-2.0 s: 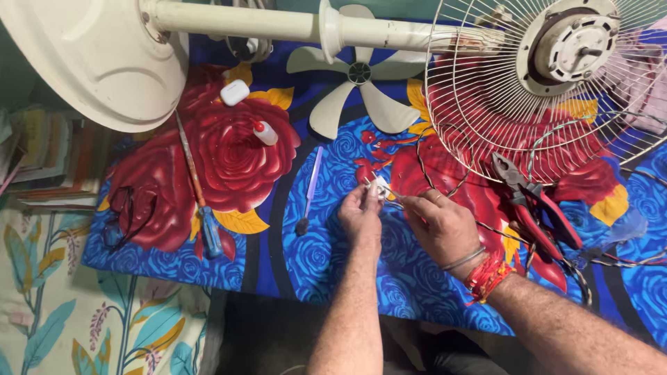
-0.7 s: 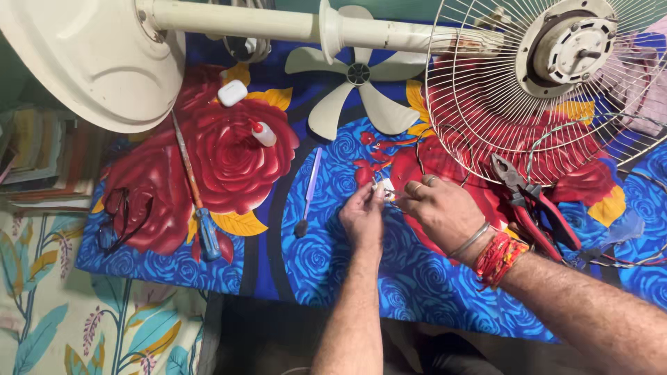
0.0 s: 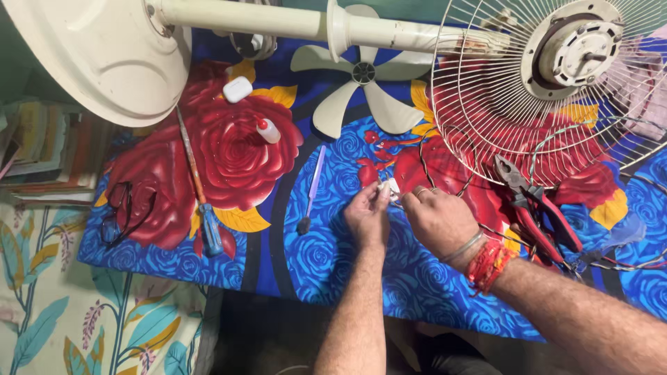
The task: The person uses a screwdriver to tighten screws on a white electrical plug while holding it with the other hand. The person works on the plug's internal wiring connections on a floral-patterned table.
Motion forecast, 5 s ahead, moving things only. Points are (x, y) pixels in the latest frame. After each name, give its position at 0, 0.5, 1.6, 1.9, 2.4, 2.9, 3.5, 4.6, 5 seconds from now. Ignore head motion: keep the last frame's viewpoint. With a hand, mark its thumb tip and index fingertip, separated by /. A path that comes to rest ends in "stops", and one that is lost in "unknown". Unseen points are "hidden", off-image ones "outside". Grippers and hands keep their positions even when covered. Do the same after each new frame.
small clear-handled tester screwdriver: (401, 196) (403, 197) (403, 206) (408, 208) (410, 209) (408, 210) (409, 203) stops
left hand: (386, 190)/(378, 182) (386, 192)/(379, 185) (388, 191)/(381, 183) (390, 193)/(385, 185) (391, 195)/(384, 185) (393, 194)/(389, 187) stops
right hand: (406, 209)/(412, 204) (414, 211)/(412, 199) (409, 200)/(414, 209) (413, 212)/(419, 202) (413, 207)/(413, 212) (411, 214)/(419, 214) (418, 213)/(418, 208) (416, 200)/(419, 217) (411, 217)/(426, 214)

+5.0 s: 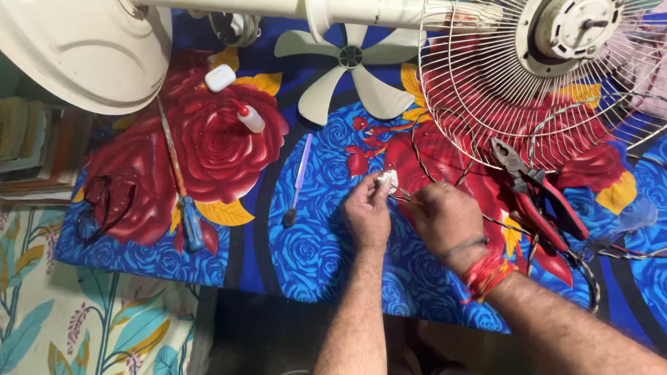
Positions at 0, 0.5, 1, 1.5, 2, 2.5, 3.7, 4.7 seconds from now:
white electrical plug: (389, 181) (388, 181) (389, 183) (387, 181) (379, 183) (383, 187) (383, 188) (374, 185)
small clear-handled tester screwdriver: (406, 195) (403, 193) (403, 192) (439, 185) (392, 187) (389, 192) (400, 195) (451, 184)
twisted power cord: (495, 222) (495, 222) (495, 222) (495, 222) (487, 202) (466, 168) (464, 178) (479, 149)
left hand: (387, 183)/(383, 174) (385, 182)/(380, 174) (387, 181)/(384, 174) (379, 183)/(376, 173) (374, 189)/(378, 173) (377, 188)/(379, 172) (377, 188)/(379, 173) (362, 184)/(364, 176)
right hand: (405, 207)/(420, 203) (410, 190)/(412, 200) (410, 197)/(422, 200) (419, 196)/(435, 195) (396, 199)/(395, 177) (393, 196)/(394, 183) (408, 209)/(409, 198) (456, 206)/(461, 189)

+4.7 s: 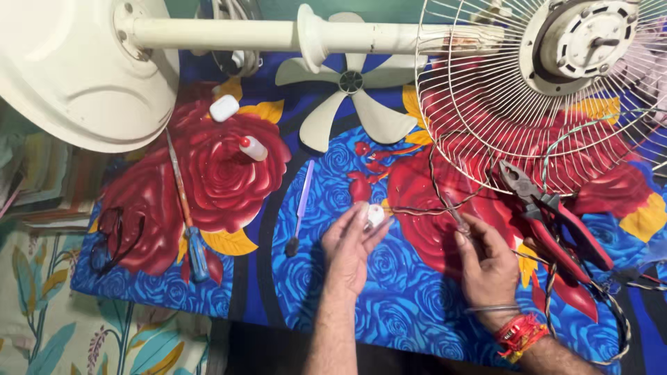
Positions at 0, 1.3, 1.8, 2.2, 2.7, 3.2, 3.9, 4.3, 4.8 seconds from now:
white electrical plug: (374, 216) (353, 181) (356, 180) (375, 203) (384, 210) stops
twisted power cord: (448, 209) (450, 187) (445, 188) (455, 196) (461, 199) stops
left hand: (361, 216)/(365, 206) (345, 171)/(347, 163) (345, 175)/(351, 161) (371, 203)/(370, 187) (377, 212)/(380, 199) (378, 216)/(381, 209) stops
right hand: (459, 237)/(464, 219) (371, 164)/(372, 156) (384, 176)/(390, 173) (385, 212)/(388, 207) (386, 214)/(392, 212) (392, 210)/(393, 207) (393, 230)/(385, 217) (393, 237)/(381, 212) (393, 234)/(390, 211)

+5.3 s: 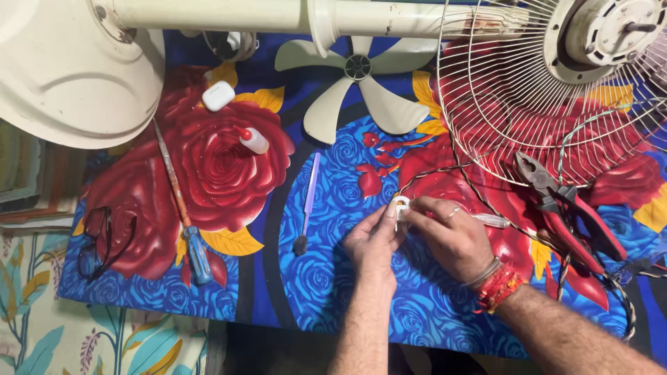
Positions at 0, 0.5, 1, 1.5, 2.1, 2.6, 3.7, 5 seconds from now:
white electrical plug: (400, 207) (400, 202) (403, 194) (385, 196) (385, 202) (387, 202) stops
small clear-handled tester screwdriver: (489, 220) (489, 220) (489, 220) (480, 218) (469, 217) (406, 219) (403, 212) (404, 212)
twisted power cord: (477, 193) (477, 192) (475, 190) (427, 198) (478, 188) (483, 200) (470, 187) (470, 185)
left hand: (392, 209)/(393, 204) (399, 227)/(387, 195) (396, 207)/(402, 195) (389, 200)/(386, 195) (387, 210)/(386, 201) stops
right hand: (421, 229)/(408, 213) (420, 224)/(407, 205) (421, 219)/(405, 201) (439, 200)/(444, 175) (474, 233)/(481, 223) (423, 240)/(414, 220) (428, 227)/(414, 212) (430, 227)/(414, 212)

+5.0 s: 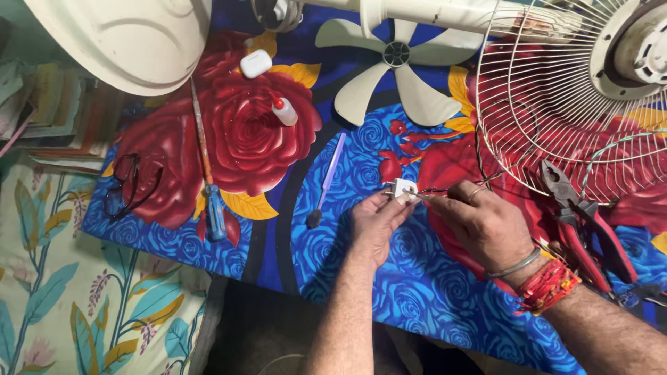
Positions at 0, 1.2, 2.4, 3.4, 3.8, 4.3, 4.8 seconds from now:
small clear-handled tester screwdriver: (421, 196) (419, 196) (418, 203) (429, 208) (426, 210) (425, 204) (425, 203)
twisted power cord: (486, 183) (484, 184) (483, 178) (492, 198) (492, 202) (497, 213) (501, 214)
right hand: (442, 214)/(430, 198) (438, 214)/(428, 198) (440, 218)/(428, 206) (444, 229)/(439, 216) (430, 216)/(438, 222) (424, 216)/(429, 205) (423, 209)/(428, 199)

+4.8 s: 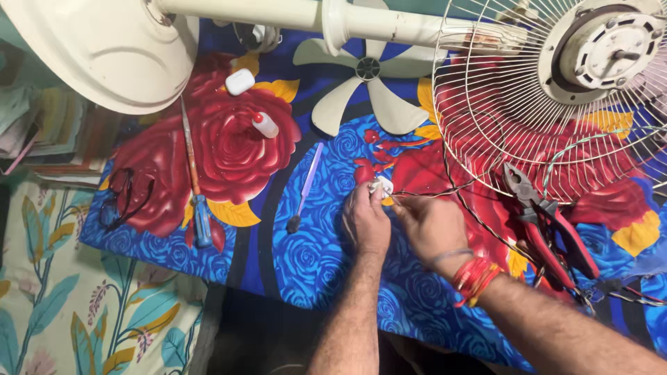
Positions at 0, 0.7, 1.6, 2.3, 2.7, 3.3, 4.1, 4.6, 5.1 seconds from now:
twisted power cord: (469, 209) (472, 208) (474, 212) (473, 215) (476, 216) (477, 216) (482, 217) (488, 223) (484, 216)
right hand: (395, 206)/(400, 197) (407, 221)/(410, 210) (401, 208)/(410, 210) (407, 218)/(409, 202) (412, 203)/(408, 205) (414, 205)/(419, 211) (407, 203)/(411, 213) (408, 213)/(417, 206) (407, 196)/(410, 203)

